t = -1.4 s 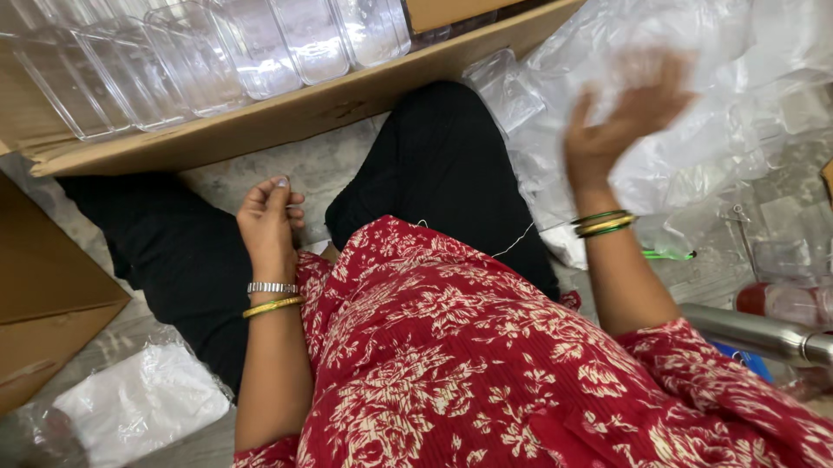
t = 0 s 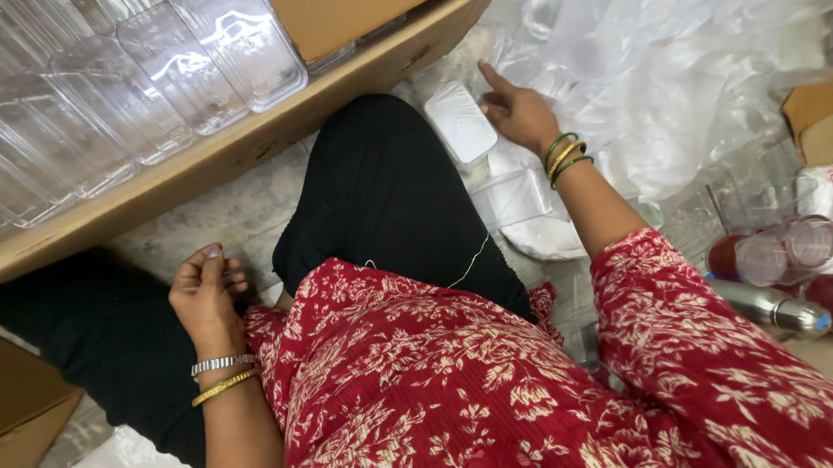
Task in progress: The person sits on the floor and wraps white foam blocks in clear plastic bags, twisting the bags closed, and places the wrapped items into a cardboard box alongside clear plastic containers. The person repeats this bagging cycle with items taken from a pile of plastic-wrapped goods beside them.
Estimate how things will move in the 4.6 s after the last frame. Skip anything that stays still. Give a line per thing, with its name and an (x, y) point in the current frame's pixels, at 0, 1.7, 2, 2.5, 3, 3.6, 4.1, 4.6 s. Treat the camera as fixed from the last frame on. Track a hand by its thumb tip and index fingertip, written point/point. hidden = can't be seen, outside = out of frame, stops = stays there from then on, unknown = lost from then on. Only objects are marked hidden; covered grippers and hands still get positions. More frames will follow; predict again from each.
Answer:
clear packet of white plastic bags: (544, 237) (544, 237) (508, 228) (505, 225) (329, 302) (331, 294) (321, 284) (330, 277)
plastic-wrapped clear container: (510, 198) (517, 171) (487, 176) stops
left hand: (214, 252)/(218, 249) (210, 287)/(214, 285) (225, 282)/(230, 282) (241, 287)/(243, 283) (282, 310)/(303, 291) (324, 320)/(308, 284) (311, 313)/(300, 276) (299, 296)/(302, 279)
right hand: (485, 107)/(485, 55) (494, 170)/(501, 149) (509, 248)/(515, 222) (525, 205)/(531, 190) (390, 374)/(355, 344) (428, 235)/(432, 233) (447, 220)/(450, 210) (363, 248)/(359, 220)

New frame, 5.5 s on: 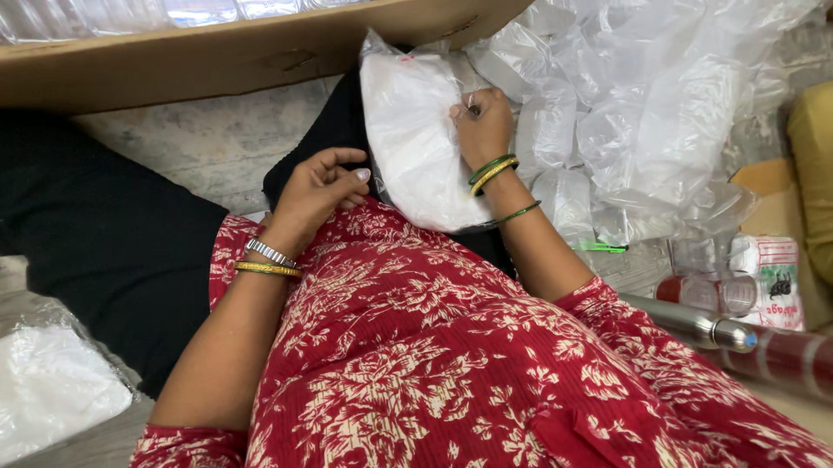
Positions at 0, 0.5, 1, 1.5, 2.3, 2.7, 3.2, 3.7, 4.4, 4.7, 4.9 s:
clear packet of white plastic bags: (419, 137) (406, 145) (400, 140) (401, 141) (421, 138) (422, 105) (435, 146) (462, 128) stops
bunch of thin white plastic bags: hidden hidden hidden hidden hidden hidden (500, 55) (400, 80) (334, 119) (354, 127) (366, 108)
left hand: (362, 176)/(363, 160) (356, 160)/(358, 157) (355, 159)/(356, 157) (357, 158)/(359, 157) (364, 146)/(349, 112) (457, 161)/(457, 90) (437, 183)/(432, 131) (367, 97)/(411, 124) (285, 69)/(306, 9) (325, 88)/(339, 54) (306, 78)/(321, 67)
right hand: (454, 109)/(464, 104) (436, 116)/(458, 101) (438, 114)/(451, 99) (439, 109)/(450, 104) (434, 149)/(446, 127) (450, 137)/(459, 124) (524, 80)/(538, 64) (432, 118)/(434, 104) (403, 103)/(432, 5) (406, 50)/(397, 46) (411, 54)/(416, 45)

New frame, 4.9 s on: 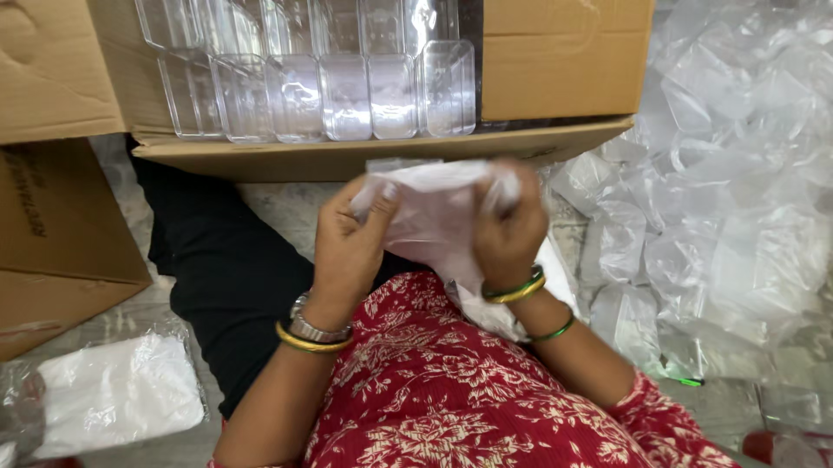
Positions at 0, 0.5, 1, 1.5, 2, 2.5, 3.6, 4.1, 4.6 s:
bunch of thin white plastic bags: (436, 221) (414, 234) (439, 244) (449, 257) (389, 252) (295, 257) (288, 267) (403, 271) (397, 277)
left hand: (392, 195)/(406, 185) (420, 218)/(428, 224) (429, 220)/(441, 246) (470, 251)/(463, 231) (368, 211)/(377, 194) (202, 202)/(224, 192) (276, 220)/(235, 199) (401, 210)/(391, 190) (397, 224)/(377, 215)
right hand: (482, 184)/(488, 177) (416, 246)/(437, 257) (437, 221)/(455, 240) (480, 213)/(468, 218) (395, 305)/(390, 290) (406, 300)/(400, 289) (643, 237)/(639, 239) (421, 223)/(421, 212) (437, 211)/(444, 200)

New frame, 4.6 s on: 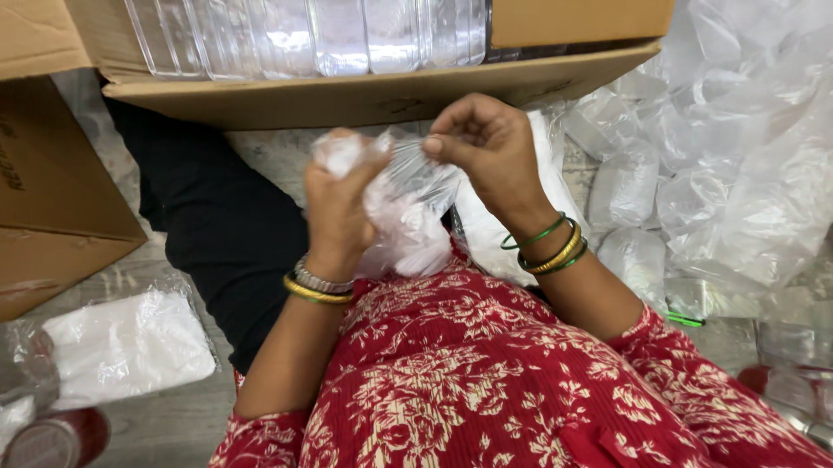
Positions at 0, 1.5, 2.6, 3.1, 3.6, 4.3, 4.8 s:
bunch of thin white plastic bags: (388, 211) (385, 111) (425, 158) (404, 212) (422, 200) (425, 192) (395, 186)
thin clear plastic bag: (423, 169) (438, 21) (441, 47) (453, 166) (648, 153) (643, 158) (643, 158)
clear rectangular plastic container: (453, 29) (453, 29) (450, 48) (458, 163) (643, 152) (641, 163) (641, 163)
left hand: (386, 154)/(365, 145) (407, 3)/(410, 18) (421, 56)/(414, 17) (438, 119)/(450, 107) (432, 144)/(424, 101) (427, 125)/(412, 109) (389, 123)/(362, 88)
right hand: (427, 139)/(435, 128) (508, 6)/outside (502, 22)/outside (498, 134)/(477, 98) (706, 132)/(706, 127) (499, 138)/(507, 122) (418, 127)/(424, 75)

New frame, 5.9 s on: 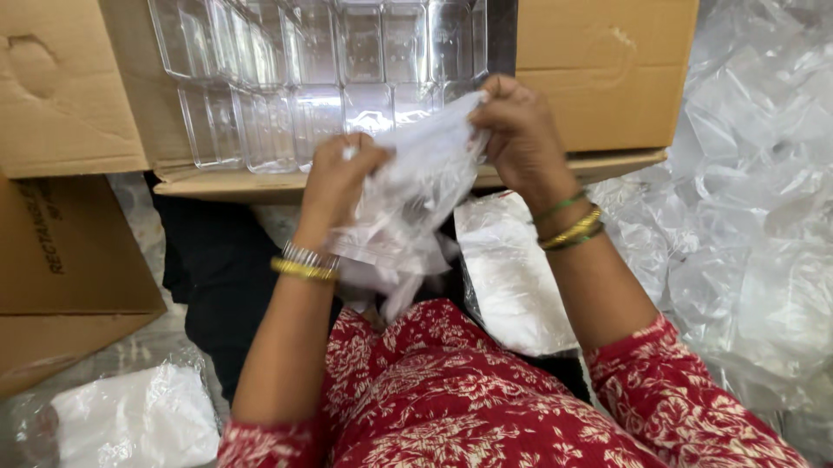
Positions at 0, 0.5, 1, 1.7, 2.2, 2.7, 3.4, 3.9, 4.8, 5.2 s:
bunch of thin white plastic bags: (388, 244) (385, 213) (383, 207) (418, 306) (427, 305) (430, 306) (370, 276) (441, 297) (419, 337) (405, 343)
thin clear plastic bag: (427, 162) (414, 148) (392, 129) (429, 234) (620, 262) (660, 288) hidden hidden hidden hidden
clear rectangular plastic container: (456, 114) (414, 118) (397, 112) (430, 236) (609, 270) (657, 291) hidden hidden hidden hidden
thin clear plastic bag: hidden hidden hidden hidden hidden hidden hidden hidden (452, 314) (423, 297)
left hand: (388, 150)/(384, 165) (374, 109)/(371, 110) (364, 96)/(365, 103) (381, 192)/(405, 191) (443, 245)/(425, 209) (438, 253)/(435, 238) (528, 271)/(596, 273) (478, 261)/(470, 226) (420, 265)/(412, 264) (353, 232)/(382, 258)
right hand: (472, 104)/(480, 100) (430, 118)/(424, 84) (444, 108)/(436, 77) (460, 202)/(440, 183) (689, 232)/(687, 233) (710, 263)/(744, 243) (451, 289)/(452, 251) (433, 310)/(430, 286) (457, 253)/(460, 246) (440, 192)/(436, 213)

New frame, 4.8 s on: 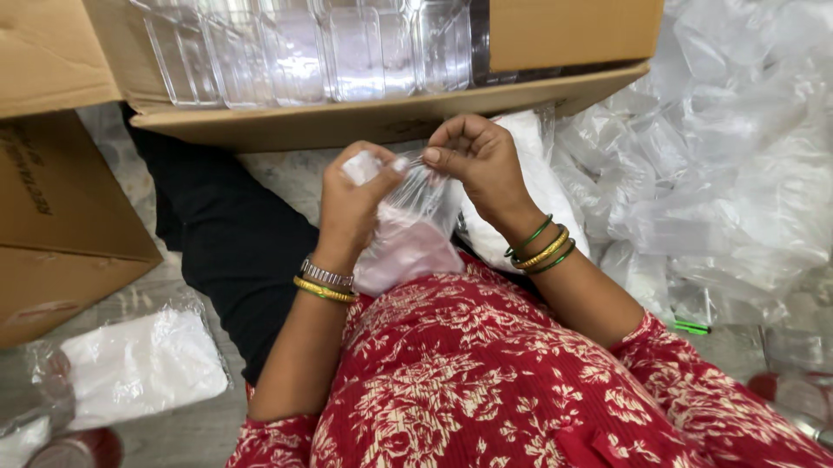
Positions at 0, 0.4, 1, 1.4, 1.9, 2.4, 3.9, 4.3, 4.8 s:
bunch of thin white plastic bags: (401, 234) (385, 225) (364, 135) (365, 143) (410, 195) (424, 238) (426, 210) (415, 225) (390, 226)
thin clear plastic bag: (423, 189) (393, 159) (391, 34) (392, 51) (379, 105) (499, 180) (724, 156) hidden hidden
clear rectangular plastic container: (397, 55) (397, 55) (399, 23) (392, 44) (386, 105) (504, 179) (725, 159) hidden hidden
thin clear plastic bag: hidden hidden hidden hidden hidden hidden hidden (424, 157) (414, 175)
left hand: (398, 167)/(391, 166) (330, 120)/(359, 149) (336, 29)/(324, 19) (334, 23)/(326, 29) (346, 86)/(355, 68) (429, 121)/(430, 137) (405, 136)/(390, 131) (388, 147)/(366, 121) (371, 143)/(360, 138)
right hand: (431, 150)/(434, 144) (411, 90)/(409, 114) (392, 8)/outside (406, 21)/outside (439, 61)/(410, 11) (501, 133)/(486, 105) (578, 112)/(578, 117) (443, 126)/(441, 118) (431, 127)/(425, 114)

